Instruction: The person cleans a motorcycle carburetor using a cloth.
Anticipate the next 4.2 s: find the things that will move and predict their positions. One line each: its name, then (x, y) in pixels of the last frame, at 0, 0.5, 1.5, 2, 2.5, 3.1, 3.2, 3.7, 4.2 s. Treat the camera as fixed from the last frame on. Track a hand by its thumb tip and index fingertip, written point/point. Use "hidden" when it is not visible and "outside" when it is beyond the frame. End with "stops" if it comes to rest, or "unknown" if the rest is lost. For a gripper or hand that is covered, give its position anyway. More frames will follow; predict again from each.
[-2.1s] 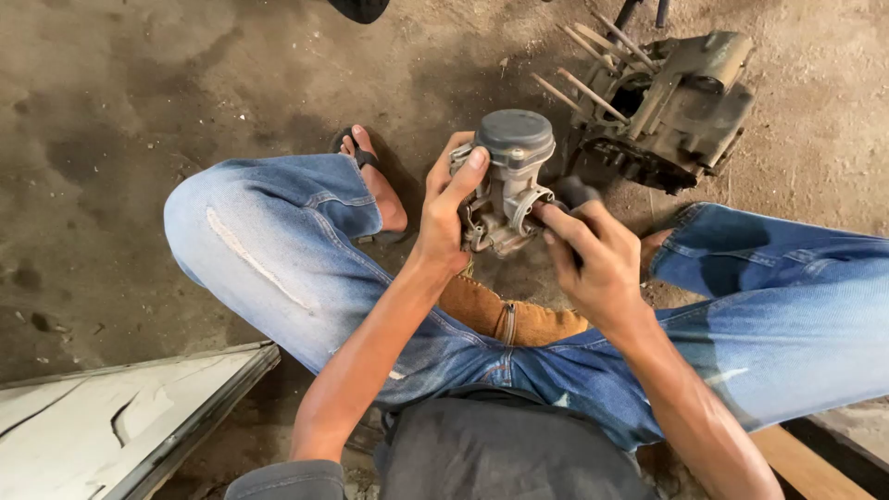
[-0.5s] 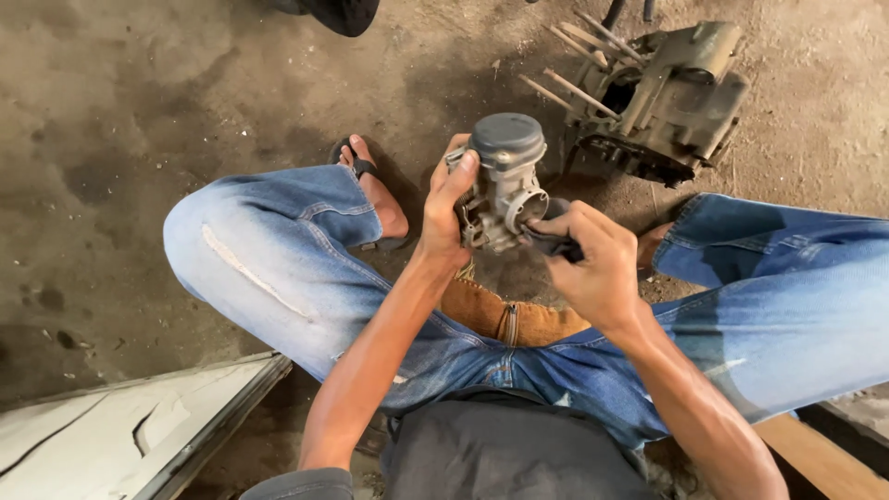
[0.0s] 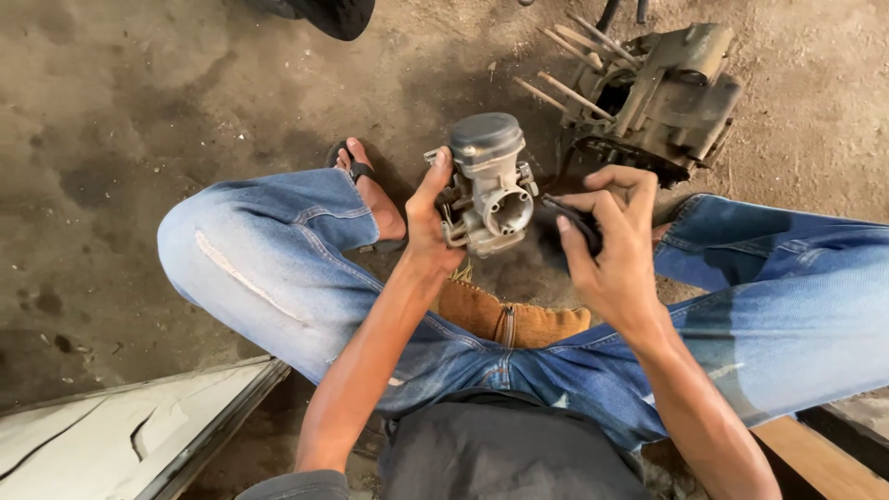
silver metal carburetor: (489, 185) (491, 185) (498, 190) (492, 192) (490, 188) (488, 188) (484, 186) (496, 196) (511, 210)
dark cloth: (572, 228) (539, 240) (533, 236) (534, 244) (540, 233) (544, 240) (548, 237) stops
left hand: (443, 151)/(489, 142) (456, 152)/(486, 150) (463, 152)/(489, 160) (462, 158)/(480, 163) (458, 153)/(478, 157) (448, 151)/(501, 157) (444, 144)/(498, 149) (465, 156)/(512, 164) (496, 172)/(508, 180)
right hand: (565, 221)/(569, 203) (514, 235)/(522, 210) (515, 238)/(516, 221) (517, 240)/(525, 233) (524, 215)/(525, 212) (512, 232)/(522, 225) (565, 207)/(577, 203) (535, 232)/(530, 212) (541, 230)/(552, 216)

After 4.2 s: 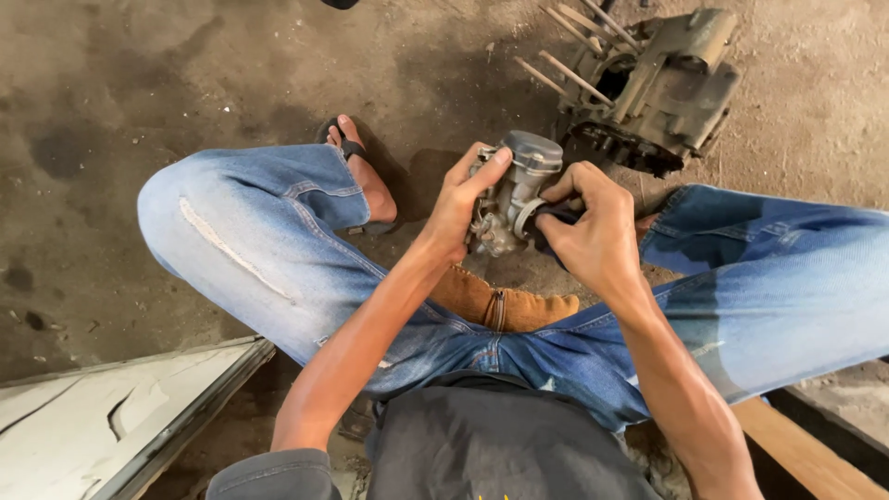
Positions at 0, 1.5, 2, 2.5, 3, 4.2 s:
silver metal carburetor: (514, 193) (508, 184) (506, 181) (509, 182) (517, 188) (507, 174)
dark cloth: (554, 222) (557, 224) (567, 225) (549, 225) (557, 217) (567, 238)
left hand: (500, 153)/(512, 162) (484, 138)/(508, 144) (474, 129)/(519, 155) (482, 141)/(498, 158) (497, 148)/(504, 165) (469, 127)/(520, 135)
right hand: (543, 215)/(556, 201) (548, 214)/(550, 189) (567, 184)/(561, 177) (533, 206)/(544, 190) (539, 209)/(550, 194) (546, 215)/(559, 176)

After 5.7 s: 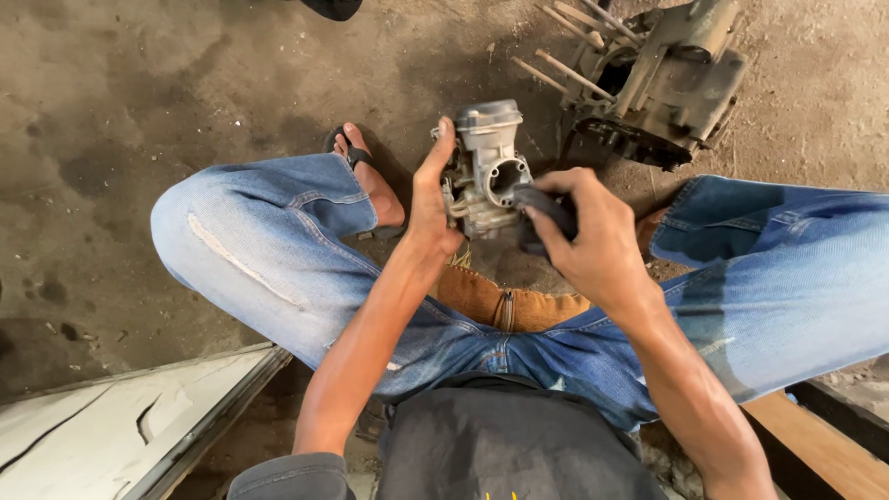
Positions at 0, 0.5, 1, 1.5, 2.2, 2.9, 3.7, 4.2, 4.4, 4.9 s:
silver metal carburetor: (486, 169) (483, 170) (486, 170) (481, 173) (487, 171) (501, 188) (491, 186) (500, 177) (500, 175) (478, 159)
dark cloth: (547, 217) (539, 225) (535, 223) (540, 246) (567, 233) (557, 231) (533, 244) (569, 229) (546, 242) (542, 235)
left hand: (441, 124)/(496, 138) (441, 125)/(494, 135) (451, 125)/(484, 130) (455, 124)/(489, 134) (457, 118)/(498, 139) (482, 136)/(509, 150) (472, 138)/(496, 156) (489, 156)/(485, 153) (488, 158)/(482, 153) (422, 128)/(488, 117)
right hand: (535, 211)/(546, 185) (526, 223)/(513, 184) (519, 217)/(510, 177) (515, 217)/(508, 186) (532, 210)/(535, 189) (533, 200)/(535, 181) (509, 206)/(507, 188) (562, 186)/(561, 171) (537, 201)/(534, 186) (551, 185)/(545, 173)

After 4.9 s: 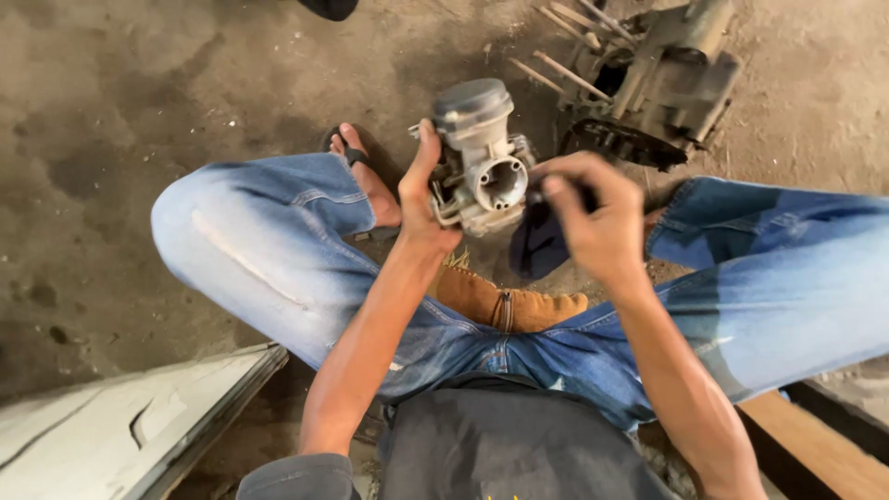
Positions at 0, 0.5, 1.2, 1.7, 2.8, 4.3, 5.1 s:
silver metal carburetor: (481, 157) (483, 158) (489, 168) (487, 165) (472, 156) (509, 176) (498, 166)
dark cloth: (543, 233) (525, 233) (560, 204) (533, 202) (524, 230) (530, 226) (592, 180)
left hand: (425, 125)/(491, 116) (432, 127)/(485, 125) (445, 126)/(516, 132) (436, 126)/(493, 130) (443, 122)/(454, 134) (494, 153)/(490, 161) (462, 149)/(487, 124)
right hand: (552, 184)/(547, 172) (530, 191)/(525, 171) (578, 166)/(579, 157) (536, 187)/(529, 153) (536, 183)/(523, 180) (546, 166)/(560, 167) (638, 139)/(638, 140)

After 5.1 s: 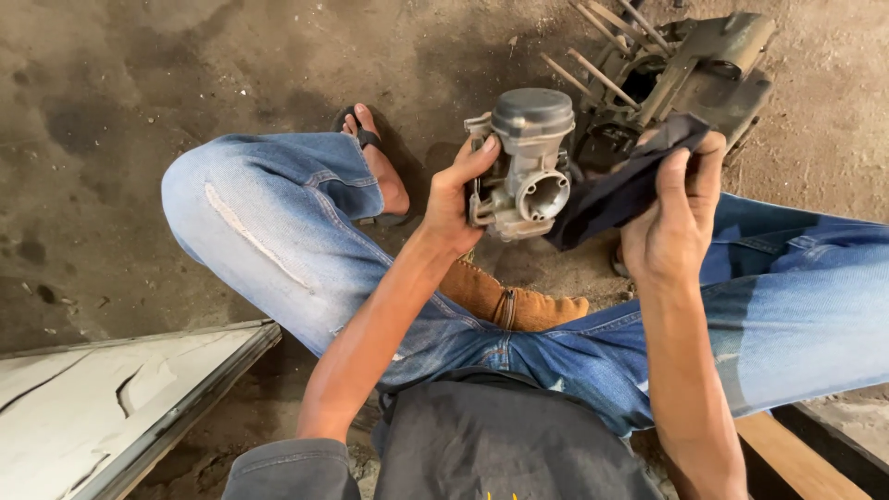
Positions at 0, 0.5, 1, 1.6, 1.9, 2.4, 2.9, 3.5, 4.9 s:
silver metal carburetor: (525, 164) (519, 165) (520, 160) (517, 157) (518, 158) (500, 148) (504, 150) (507, 139) (526, 150)
dark cloth: (622, 187) (591, 228) (578, 222) (580, 234) (546, 228) (583, 222) (555, 226) (573, 229) (569, 227)
left hand: (491, 142)/(516, 119) (481, 148)/(502, 111) (492, 142)/(509, 115) (487, 130)/(507, 119) (486, 127)/(510, 125) (463, 118)/(490, 108) (471, 122)/(490, 115) (465, 122)/(503, 121) (497, 142)/(506, 132)
right hand: (677, 151)/(676, 152) (609, 211)/(612, 204) (536, 224)/(542, 196) (599, 206)/(624, 185) (528, 226)/(527, 211) (577, 201)/(587, 175) (571, 212)/(547, 196) (627, 185)/(595, 171) (558, 213)/(564, 190)

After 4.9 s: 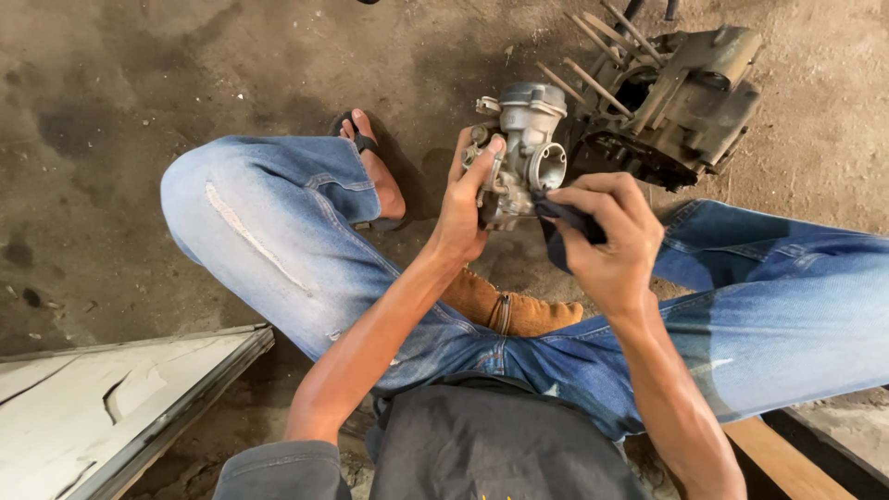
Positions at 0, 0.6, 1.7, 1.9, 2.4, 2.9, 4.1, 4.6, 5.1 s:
dark cloth: (565, 228) (549, 225) (550, 233) (550, 239) (541, 237) (543, 241) (546, 238) (551, 238) (548, 244)
left hand: (495, 144)/(502, 134) (509, 156)/(506, 128) (504, 155)/(507, 133) (496, 155)/(502, 131) (503, 158)/(503, 132) (497, 161)/(502, 135) (495, 161)/(492, 125) (505, 160)/(500, 130) (519, 167)/(514, 135)
right hand: (555, 214)/(561, 192) (547, 218)/(541, 195) (553, 225)/(546, 198) (555, 228)/(555, 202) (546, 229)/(539, 200) (544, 225)/(536, 209) (539, 231)/(538, 203) (549, 222)/(543, 204) (540, 226)/(532, 215)

